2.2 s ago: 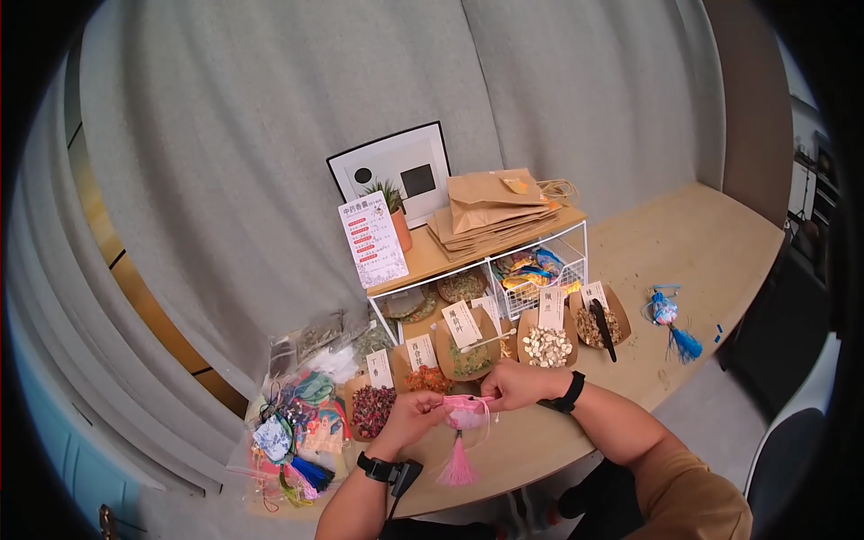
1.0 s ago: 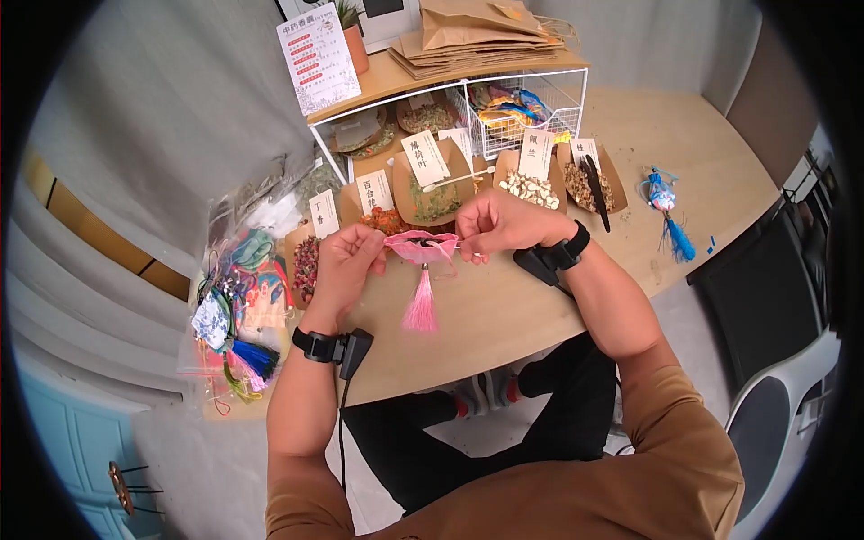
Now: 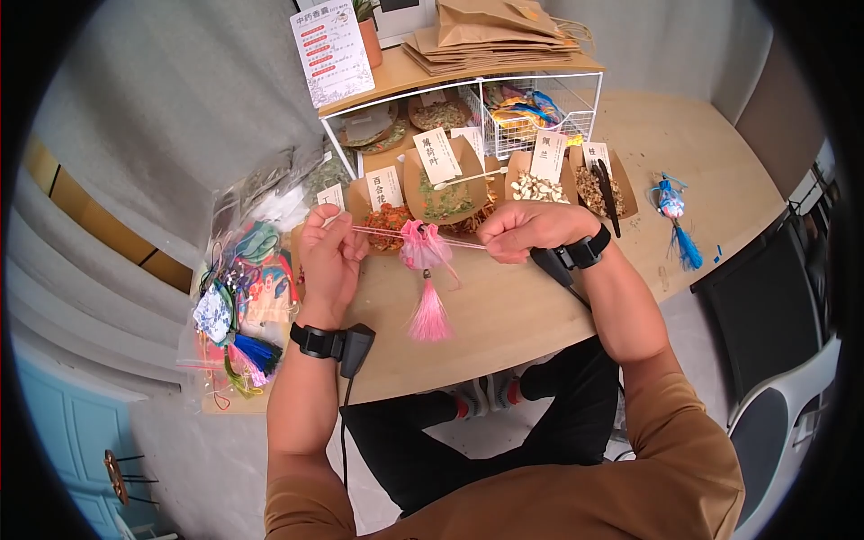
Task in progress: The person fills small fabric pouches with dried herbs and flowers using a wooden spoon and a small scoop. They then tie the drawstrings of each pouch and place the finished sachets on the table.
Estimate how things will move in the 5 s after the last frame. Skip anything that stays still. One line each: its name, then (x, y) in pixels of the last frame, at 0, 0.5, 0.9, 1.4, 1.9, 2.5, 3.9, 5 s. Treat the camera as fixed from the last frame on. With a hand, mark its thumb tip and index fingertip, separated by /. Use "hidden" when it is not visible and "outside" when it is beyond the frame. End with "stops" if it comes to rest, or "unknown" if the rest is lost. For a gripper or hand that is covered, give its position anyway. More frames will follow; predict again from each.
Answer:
pink drawstring pouch with tassel: (425, 250) (426, 256) (428, 246) (435, 263) (438, 270) (443, 270) (673, 210) (660, 211)
left hand: (345, 214)/(339, 209) (347, 214)/(344, 210) (345, 212)/(345, 211) (392, 236)/(398, 232) (417, 262)/(419, 264) (413, 264)/(412, 266) (335, 291)/(324, 296) (337, 352)/(329, 361)
right hand: (490, 251)/(515, 257) (482, 249)/(515, 256) (492, 250)/(525, 253) (451, 272)/(478, 264) (452, 284)/(434, 259) (450, 275)/(446, 261) (691, 202)/(690, 193) (558, 167)/(564, 151)

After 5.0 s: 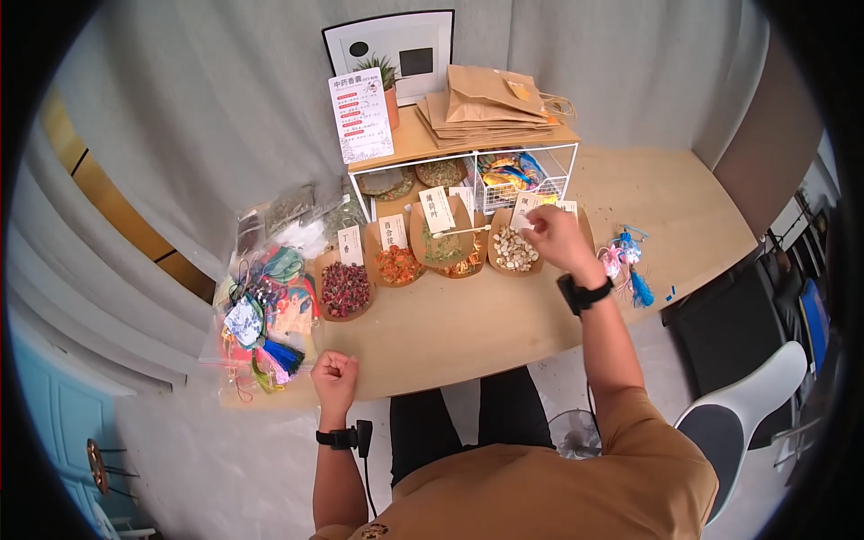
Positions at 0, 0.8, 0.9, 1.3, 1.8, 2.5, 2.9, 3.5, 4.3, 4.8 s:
right hand: (527, 231)/(533, 219) (489, 231)/(487, 223) (490, 232)/(487, 225) (487, 236)/(485, 233) (497, 236)/(497, 237) (488, 233)/(491, 237) (480, 230)/(485, 233) (473, 230)/(478, 230) (476, 245)/(484, 250) (474, 236)/(483, 241)

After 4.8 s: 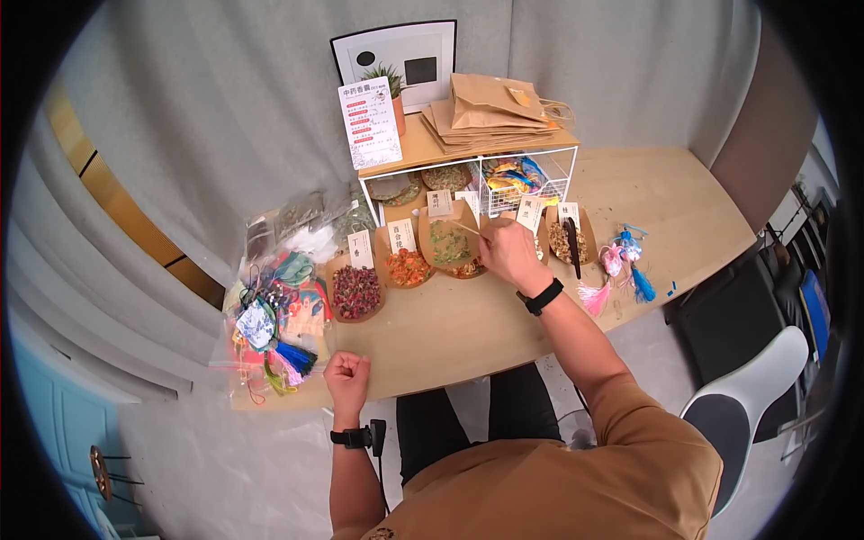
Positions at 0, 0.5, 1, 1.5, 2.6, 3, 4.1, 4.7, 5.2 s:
small wooden spoon: (468, 229) (462, 228) (449, 249) (449, 249) (580, 278) (622, 227) (611, 224) hidden hidden
labeled paper tray of green mint leaves: (448, 239) (448, 239) (448, 239) (449, 239) (572, 263) (619, 216) (607, 214) stops
right hand: (482, 236)/(490, 241) (479, 233)/(487, 239) (483, 251)/(490, 252) (472, 250)/(478, 269) (607, 285)/(604, 298) (640, 236)/(637, 247) (628, 230)/(629, 236) (628, 229)/(633, 236) (623, 238)/(634, 256)

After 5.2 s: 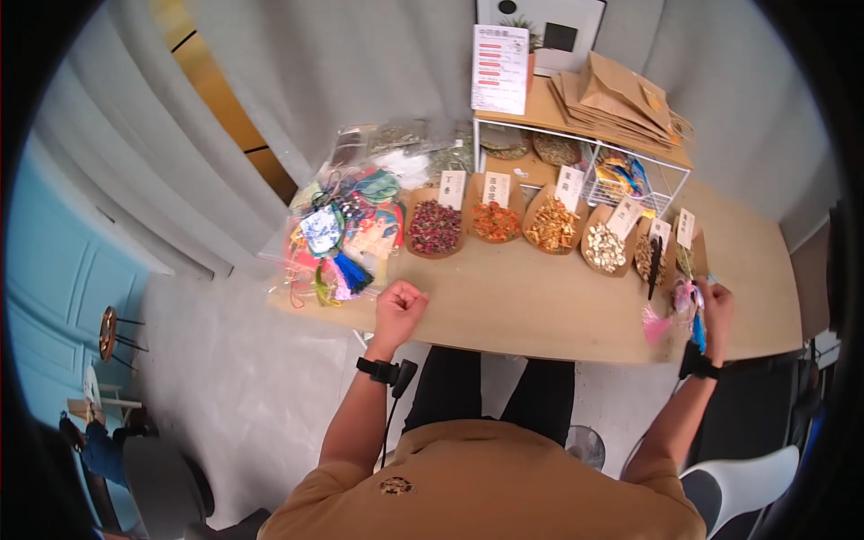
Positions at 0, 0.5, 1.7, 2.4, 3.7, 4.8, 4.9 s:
blue-and-white pouch with dark blue tassel: (321, 229) (321, 229) (325, 224) (345, 244) (518, 383) (516, 410) (517, 406)
left hand: (425, 296)/(418, 299) (421, 294)/(412, 300) (339, 241)/(316, 229) (327, 259)/(335, 249) (504, 394)/(509, 393) (506, 408)/(506, 398) (505, 404)/(501, 397)
right hand: (702, 280)/(704, 303) (599, 322)/(606, 342) (599, 326)/(605, 345) (597, 324)/(601, 341) (522, 361)/(525, 381) (528, 412)/(533, 402) (533, 410)/(534, 397)

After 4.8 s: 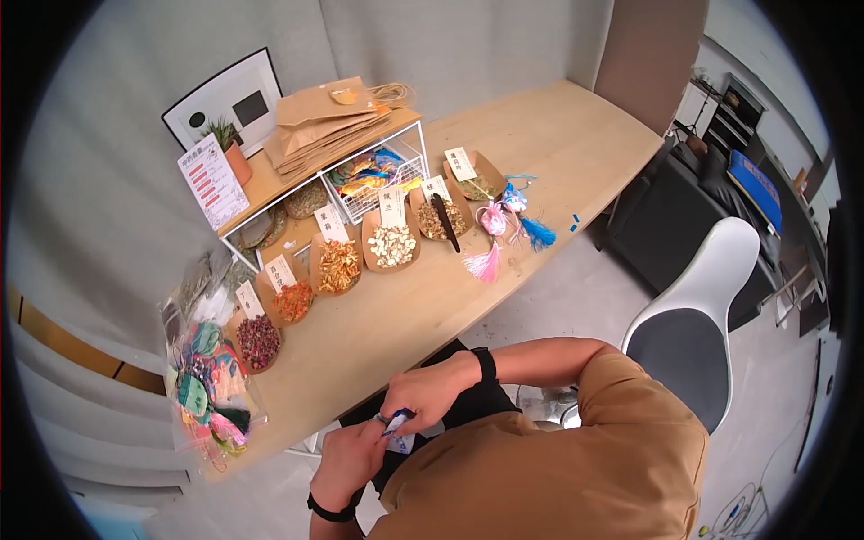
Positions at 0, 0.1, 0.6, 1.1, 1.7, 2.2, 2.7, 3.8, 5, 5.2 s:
small wooden spoon: (481, 190) (481, 190) hidden hidden hidden hidden (486, 190) (386, 401) (350, 392) (341, 374)
blue-and-white pouch with dark blue tassel: (398, 435) (396, 432) (347, 443) (347, 449) (338, 452) (340, 447) (339, 449) (392, 439) (345, 418) (311, 421)
left hand: (388, 440)/(380, 434) (385, 438)/(376, 436) (348, 451)/(338, 452) (347, 457)/(336, 456) (341, 460)/(330, 459) (342, 457)/(331, 455) (341, 458)/(330, 458) (389, 441)/(375, 437) (374, 430)/(354, 408) (338, 419)/(319, 409)
right hand: (403, 432)/(403, 421) (403, 428)/(398, 417) (469, 203)/(470, 196) (484, 187)/(487, 180) (485, 188)/(491, 176) (500, 181)/(505, 177) (494, 192)/(504, 191) (389, 420)/(396, 414) (354, 407)/(359, 410) (356, 387)/(361, 395)

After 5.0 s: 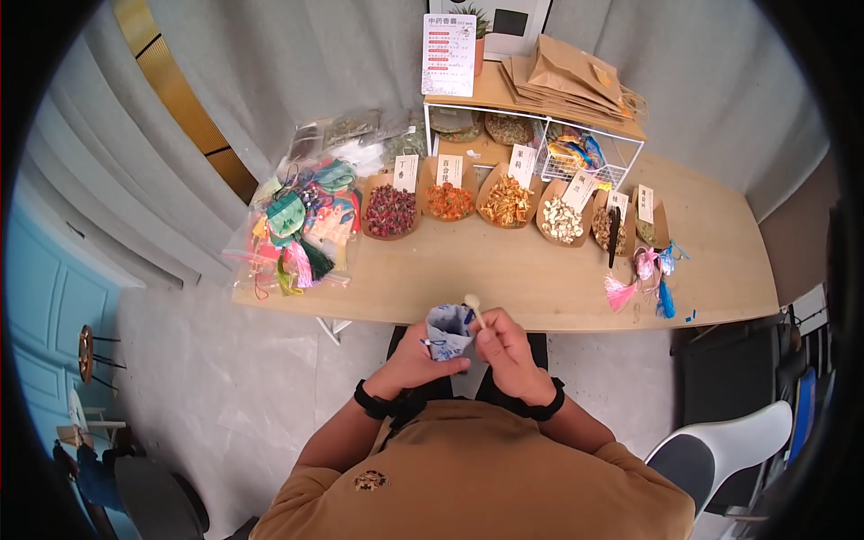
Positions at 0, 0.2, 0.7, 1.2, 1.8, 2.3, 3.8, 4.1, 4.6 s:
small wooden spoon: (478, 315) (476, 293) (475, 233) (409, 273) (445, 239) (398, 218) (423, 212) (420, 199) (415, 214)
blue-and-white pouch with dark blue tassel: (448, 333) (410, 314) (367, 272) (380, 278) (373, 271) (374, 269) (383, 230) (372, 241) (373, 252)
left hand: (466, 361)/(464, 330) (437, 330)/(426, 309) (390, 282)/(372, 262) (400, 286)/(385, 264) (392, 280)/(378, 258) (392, 283)/(379, 260) (409, 248)/(401, 237) (395, 251)/(390, 242) (394, 262)/(377, 241)
right hand: (482, 331)/(477, 336) (490, 315)/(483, 324) (494, 257)/(488, 268) (433, 284)/(438, 296) (467, 252)/(467, 267) (423, 217)/(436, 229) (447, 217)/(448, 225) (448, 202)/(455, 215) (435, 213)/(450, 223)

